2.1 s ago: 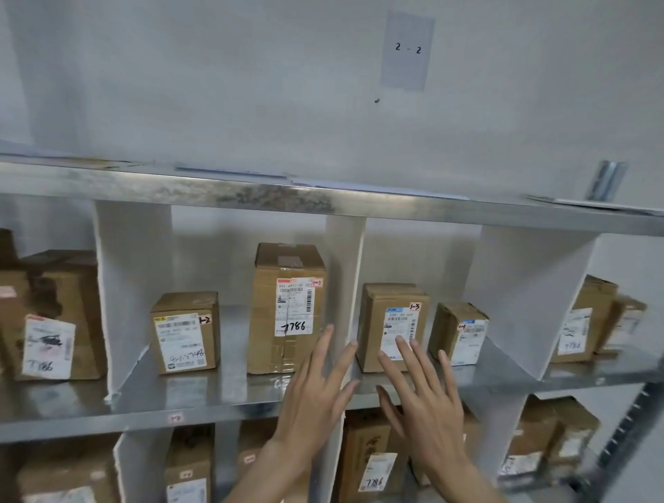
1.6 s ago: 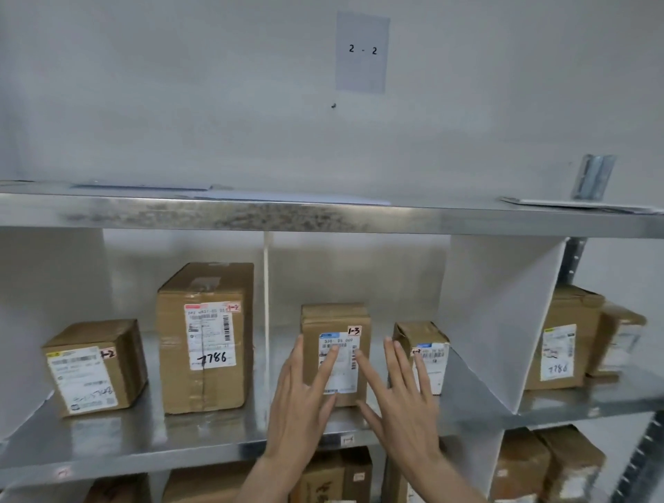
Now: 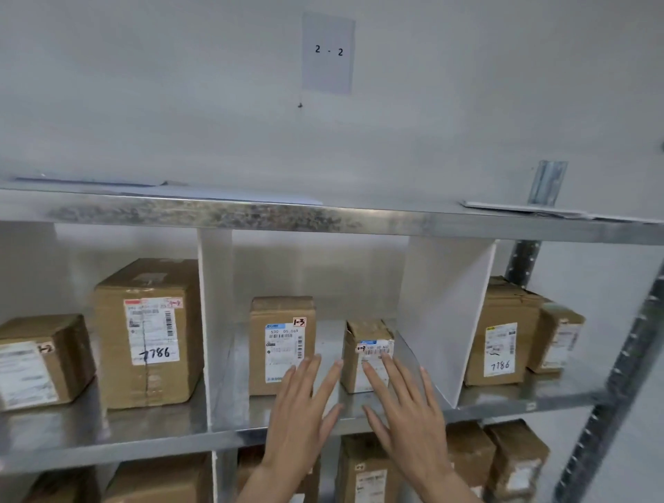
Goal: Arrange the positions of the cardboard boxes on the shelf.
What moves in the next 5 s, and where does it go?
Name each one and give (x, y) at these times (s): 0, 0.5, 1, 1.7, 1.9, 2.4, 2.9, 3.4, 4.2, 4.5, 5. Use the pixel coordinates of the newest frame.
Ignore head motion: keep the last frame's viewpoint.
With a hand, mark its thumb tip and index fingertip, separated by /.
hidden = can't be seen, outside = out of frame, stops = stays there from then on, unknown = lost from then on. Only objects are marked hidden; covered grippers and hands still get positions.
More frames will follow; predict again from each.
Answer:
large worn cardboard box marked 7786: (502, 334) (502, 334) (502, 334) (502, 334) (502, 334) (502, 334) (476, 328) (465, 326) (446, 328) stops
narrow cardboard box with red-edged label: (556, 338) (556, 338) (556, 338) (556, 338) (556, 338) (556, 338) (556, 338) (556, 338) (556, 338) (550, 332) (536, 329)
left hand: (347, 418)/(339, 361) (377, 387)/(373, 340) (366, 384)/(369, 333) (404, 379)/(391, 336) (456, 393)/(450, 360) (523, 377)/(515, 335) (493, 371)/(486, 326) (489, 366)/(486, 325) (565, 367)/(572, 323) (552, 363)/(564, 323) (545, 358)/(555, 320)
right hand: (366, 408)/(370, 362) (388, 395)/(392, 349) (384, 402)/(387, 331) (416, 398)/(414, 362) (465, 404)/(466, 375) (540, 374)/(543, 335) (499, 384)/(503, 326) (503, 379)/(508, 327) (569, 370)/(594, 326) (556, 376)/(574, 328) (548, 371)/(566, 322)

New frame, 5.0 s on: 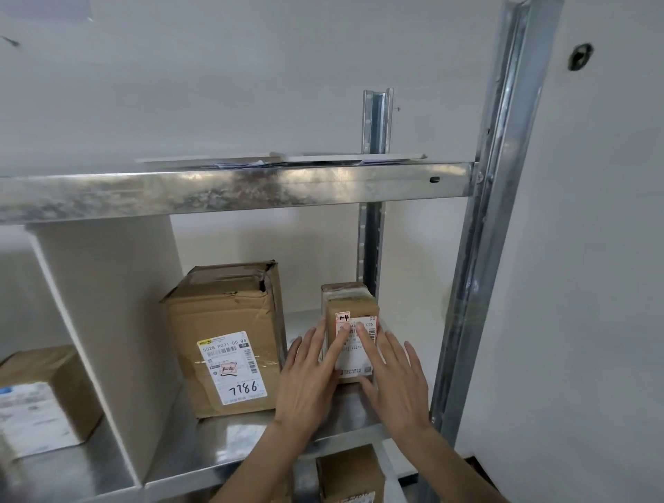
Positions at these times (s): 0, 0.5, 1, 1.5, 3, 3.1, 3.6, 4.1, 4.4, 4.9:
long taped cardboard box: outside outside outside outside outside outside outside (250, 491) (252, 481) outside
left hand: (340, 375)/(340, 323) (330, 404)/(326, 351) outside outside outside outside outside outside outside outside
right hand: (350, 390)/(366, 321) (361, 405)/(372, 357) outside/(367, 496) outside outside outside outside outside outside/(275, 501) outside

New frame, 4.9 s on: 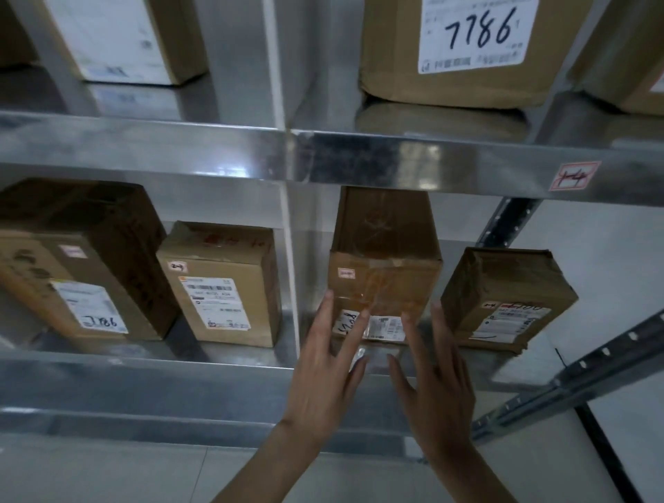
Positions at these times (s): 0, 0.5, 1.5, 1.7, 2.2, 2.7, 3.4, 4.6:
small cardboard box with orange-logo label: (221, 283) (221, 283) (244, 277) (248, 273) (254, 272) (267, 281) stops
printed cardboard box marked 7786: (83, 261) (83, 261) (83, 261) (83, 261) (83, 261) (83, 261) (109, 260) (94, 243)
left hand: (368, 358)/(361, 306) (225, 395)/(208, 327) (213, 341)/(210, 285) (215, 330)/(211, 281) (215, 335)/(212, 286) (120, 351)/(98, 301) (48, 341)/(37, 297) (59, 307)/(53, 273)
right hand: (392, 355)/(412, 314) (245, 394)/(269, 340) (243, 339)/(240, 292) (248, 332)/(243, 287) (246, 340)/(240, 291) (142, 356)/(147, 309) (89, 338)/(91, 286) (111, 317)/(113, 271)

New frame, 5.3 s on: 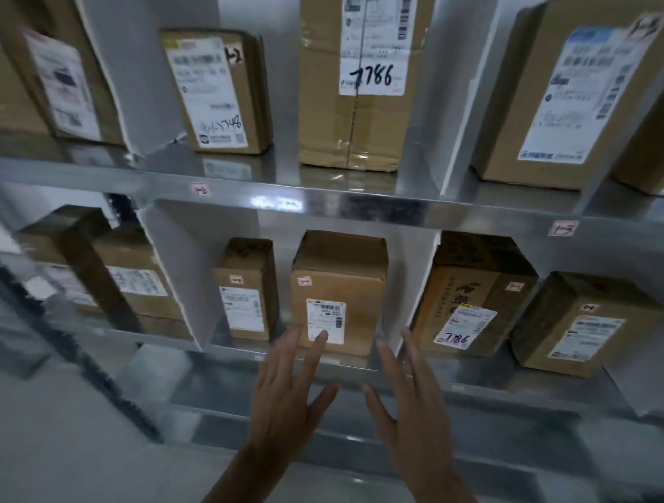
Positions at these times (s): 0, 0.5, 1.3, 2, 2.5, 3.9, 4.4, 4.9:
wide plain cardboard box: (338, 292) (338, 292) (346, 280) (358, 288) stops
slim cardboard box with white label: (247, 288) (247, 288) (247, 288) (247, 288) (246, 281) (243, 272) (231, 279) (231, 279)
left hand: (340, 386)/(322, 332) (316, 353)/(306, 309) (322, 319)/(318, 292) (239, 339)/(231, 306) (237, 323)/(222, 283) (232, 320)/(232, 294) (44, 363)/(49, 323) (78, 325)/(69, 283)
right hand: (368, 385)/(386, 338) (332, 350)/(351, 305) (344, 331)/(353, 289) (263, 341)/(280, 305) (243, 324)/(255, 288) (249, 328)/(254, 293) (88, 351)/(108, 310) (103, 320)/(115, 279)

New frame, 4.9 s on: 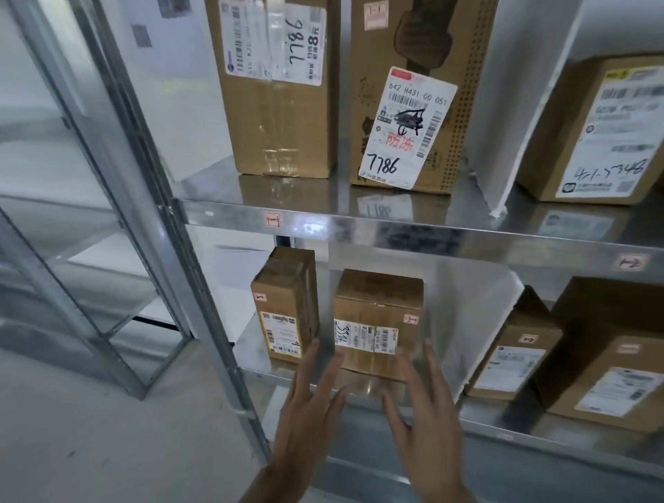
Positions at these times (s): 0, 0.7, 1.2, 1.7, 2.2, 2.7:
left hand: (356, 400)/(347, 349) (358, 355)/(362, 323) (362, 347)/(361, 316) (349, 355)/(342, 318) (269, 358)/(260, 319) (282, 346)/(270, 306)
right hand: (383, 395)/(401, 347) (383, 360)/(387, 331) (378, 374)/(394, 328) (373, 371)/(391, 331) (291, 368)/(299, 327) (291, 347)/(292, 310)

